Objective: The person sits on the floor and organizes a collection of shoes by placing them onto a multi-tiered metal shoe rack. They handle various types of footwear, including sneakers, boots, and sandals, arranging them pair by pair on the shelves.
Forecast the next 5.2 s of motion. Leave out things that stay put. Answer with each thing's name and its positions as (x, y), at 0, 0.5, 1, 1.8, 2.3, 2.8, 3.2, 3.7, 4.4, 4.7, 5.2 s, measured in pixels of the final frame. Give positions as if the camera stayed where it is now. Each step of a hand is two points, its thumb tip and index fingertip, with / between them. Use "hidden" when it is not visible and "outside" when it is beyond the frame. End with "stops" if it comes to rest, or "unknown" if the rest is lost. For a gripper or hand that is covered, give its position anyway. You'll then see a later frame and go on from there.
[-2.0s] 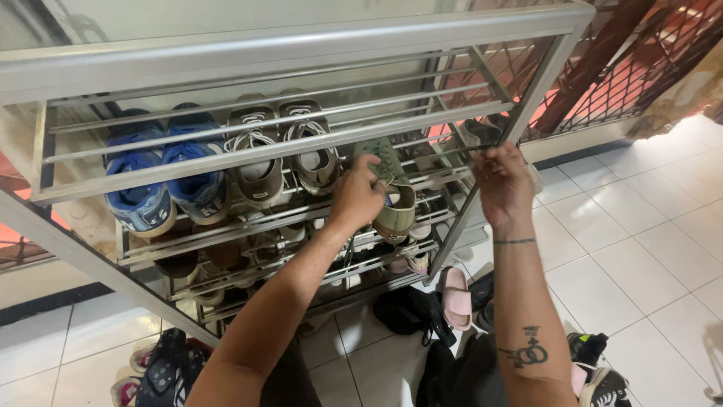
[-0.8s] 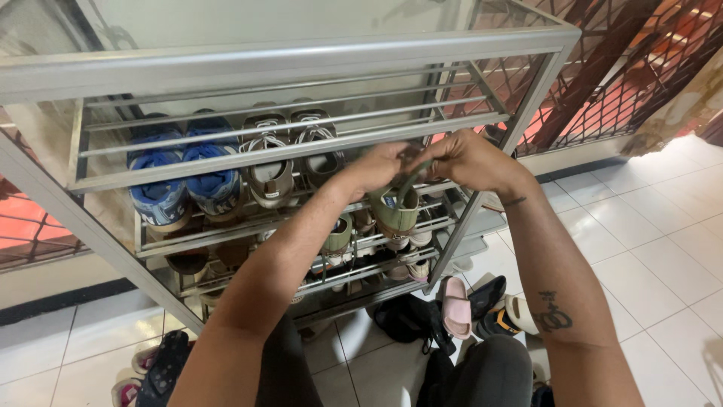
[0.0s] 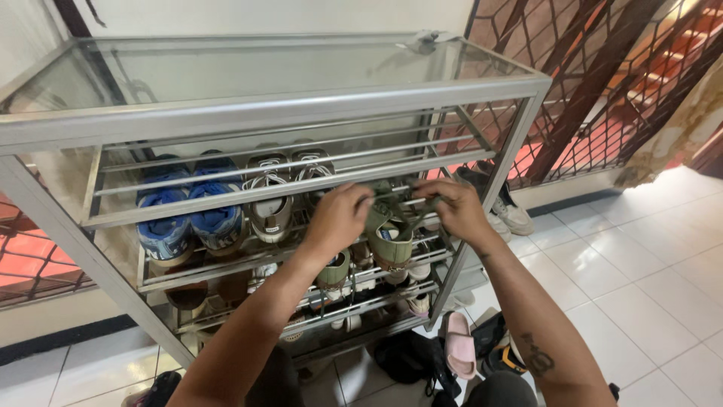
left hand: (369, 204)/(371, 198) (275, 233)/(277, 227) (378, 218)/(380, 209) (373, 208)/(374, 207) (393, 206)/(398, 198) (388, 197)/(391, 191) (381, 207)/(389, 198) (383, 194)/(388, 198) (378, 182)/(382, 192) (380, 182)/(381, 192) (361, 193)/(359, 193)
right hand: (440, 204)/(420, 194) (464, 211)/(465, 193) (403, 219)/(401, 212) (434, 185)/(427, 200) (407, 200)/(399, 188) (394, 202)/(392, 196) (395, 186)/(395, 187) (388, 205)/(386, 198) (382, 224)/(396, 205) (384, 211)/(390, 205) (415, 217)/(422, 216)

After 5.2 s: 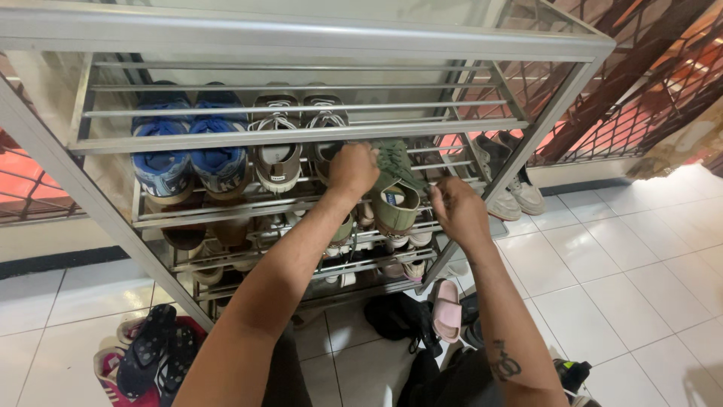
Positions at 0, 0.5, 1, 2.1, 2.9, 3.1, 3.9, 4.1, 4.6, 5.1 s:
olive green sneaker: (394, 187) (383, 157) (365, 126) (402, 118) stops
olive green sneaker: (342, 230) (341, 226) (339, 223) (458, 233) (431, 172) (432, 181) (435, 180) (436, 184) (444, 194) (440, 187)
left hand: (376, 155)/(373, 155) (358, 222)/(357, 212) (343, 245)/(341, 230) (431, 303)/(435, 297) (442, 203)/(441, 186) (423, 167)/(431, 150) (413, 153)/(420, 148) (430, 139)/(440, 134) (495, 97)/(515, 89) (457, 79)/(476, 80)
right hand: (431, 189)/(438, 189) (390, 212)/(408, 191) (383, 175)/(397, 162) (448, 265)/(477, 230) (455, 187)/(455, 182) (460, 185)/(459, 179) (509, 153)/(488, 147) (505, 153)/(498, 129) (473, 140)/(467, 118) (487, 127)/(476, 122)

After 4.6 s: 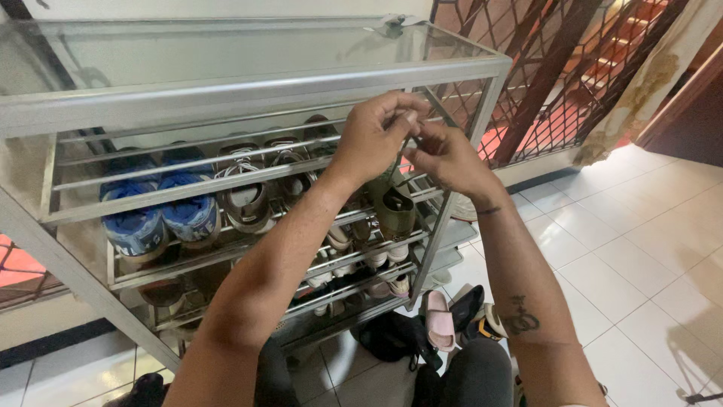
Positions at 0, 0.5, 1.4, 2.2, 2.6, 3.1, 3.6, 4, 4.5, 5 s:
left hand: (412, 114)/(426, 106) (383, 107)/(400, 104) (398, 162)/(408, 145) (268, 210)/(269, 203) (338, 206)/(343, 191) (373, 196)/(381, 184) (361, 185)/(355, 200) (383, 172)/(389, 177) (385, 197)/(379, 178) (377, 190)/(375, 192)
right hand: (407, 152)/(398, 136) (416, 139)/(407, 138) (414, 161)/(405, 150) (469, 185)/(463, 179) (437, 195)/(433, 181) (404, 193)/(405, 189) (429, 192)/(433, 197) (442, 160)/(427, 169) (418, 199)/(424, 190) (431, 185)/(425, 187)

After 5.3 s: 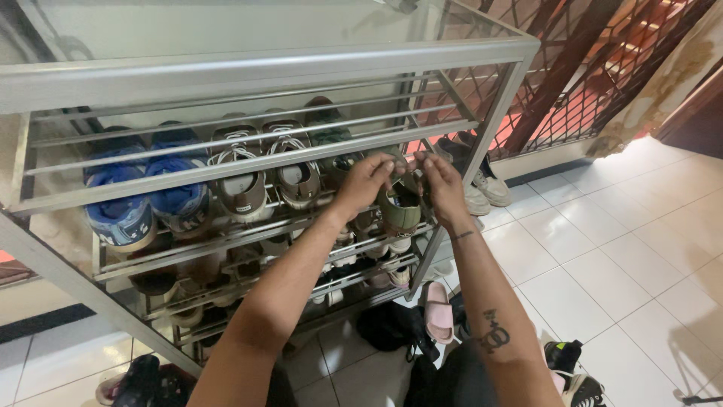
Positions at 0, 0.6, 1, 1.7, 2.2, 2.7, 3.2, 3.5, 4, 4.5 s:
olive green sneaker: (399, 197) (398, 197) (397, 198) (397, 195) (396, 195) (394, 186) (389, 181) (385, 161) (370, 135) (372, 138)
left hand: (393, 166)/(402, 165) (401, 171)/(403, 156) (397, 169)/(399, 161) (396, 165)/(398, 171) (395, 160)/(394, 165) (362, 160)/(364, 164) (359, 190)/(353, 166) (359, 193)/(348, 166) (358, 192)/(347, 168) (341, 233)/(344, 220)
right hand: (427, 163)/(416, 159) (405, 171)/(406, 167) (406, 159)/(401, 166) (397, 185)/(405, 173) (393, 182)/(408, 176) (423, 184)/(431, 183) (391, 227)/(408, 203) (393, 199)/(409, 180) (383, 179)/(396, 155) (398, 217)/(407, 195)

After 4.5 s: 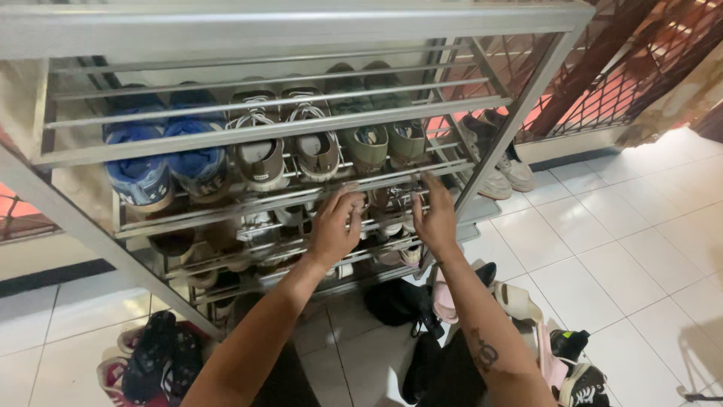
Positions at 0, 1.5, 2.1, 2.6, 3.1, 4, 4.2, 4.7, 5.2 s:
white lace-up sneaker: hidden (207, 277) (206, 283) (204, 305) (238, 332) (239, 345) (220, 338) (150, 289) (115, 229)
white lace-up sneaker: hidden (242, 273) (243, 273) (247, 288) (288, 298) (323, 272) (314, 263) (289, 221) (281, 196)
left hand: (357, 210)/(360, 196) (221, 283)/(214, 273) (229, 298)/(222, 286) (228, 339)/(225, 337) (252, 383)/(256, 375) outside/(262, 406) outside/(249, 404) (189, 351)/(188, 344) (165, 295)/(153, 288)
right hand: (415, 197)/(426, 175) (259, 289)/(256, 278) (249, 271)/(250, 269) (267, 307)/(270, 297) (320, 332)/(318, 322) (355, 339)/(358, 322) (354, 332)/(356, 314) (339, 292)/(343, 272) (327, 263)/(333, 238)

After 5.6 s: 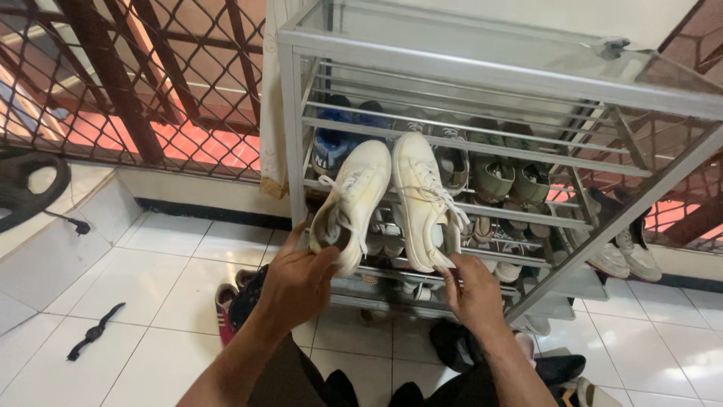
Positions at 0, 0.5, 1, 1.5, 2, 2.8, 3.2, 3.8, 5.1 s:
white lace-up sneaker: (352, 203) (349, 212) (340, 128) (332, 84) (332, 75) (330, 66) (325, 76) stops
white lace-up sneaker: (425, 201) (421, 209) (411, 147) (402, 120) (394, 102) (379, 87) (374, 87) (373, 91) (361, 98)
left hand: (337, 260)/(338, 257) (330, 274)/(332, 266) (337, 170)/(341, 162) (330, 114)/(332, 103) (335, 97)/(335, 90) (339, 83)/(340, 82) (332, 141)/(335, 124) (323, 186)/(327, 168) (336, 280)/(335, 273)
right hand: (444, 271)/(450, 256) (438, 282)/(443, 266) (426, 213)/(436, 195) (406, 161)/(416, 142) (393, 120)/(399, 103) (377, 95)/(384, 80) (369, 90)/(374, 85) (367, 97)/(377, 82) (373, 252)/(373, 253)

